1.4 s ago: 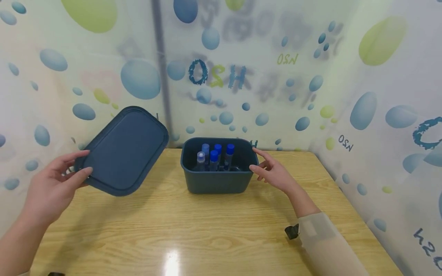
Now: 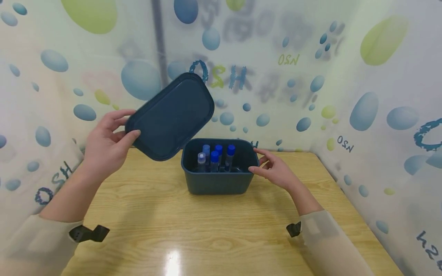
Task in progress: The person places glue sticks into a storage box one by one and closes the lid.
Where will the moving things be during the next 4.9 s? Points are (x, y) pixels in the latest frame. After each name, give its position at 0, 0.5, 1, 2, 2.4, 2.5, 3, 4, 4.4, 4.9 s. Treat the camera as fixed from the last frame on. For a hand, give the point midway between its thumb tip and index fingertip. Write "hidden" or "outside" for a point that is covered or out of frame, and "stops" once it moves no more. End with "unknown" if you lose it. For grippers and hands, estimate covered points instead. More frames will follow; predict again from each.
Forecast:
dark blue box lid: (171, 117) (192, 115) (208, 120) (224, 126) (221, 128) (221, 127) (222, 129) (223, 142) (221, 148) (219, 153)
left hand: (134, 121) (158, 118) (176, 117) (188, 126) (188, 120) (189, 121) (189, 132) (184, 143) (183, 148) (183, 155)
right hand: (248, 159) (250, 157) (255, 136) (255, 118) (257, 124) (257, 124) (259, 129) (256, 144) (253, 151) (251, 155)

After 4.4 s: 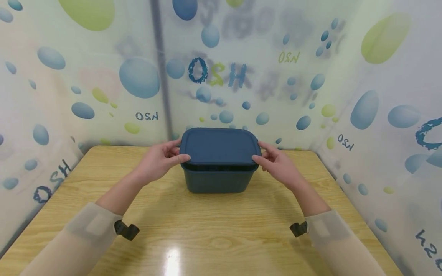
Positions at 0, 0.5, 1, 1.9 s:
left hand: (182, 147) (182, 154) (182, 157) unknown

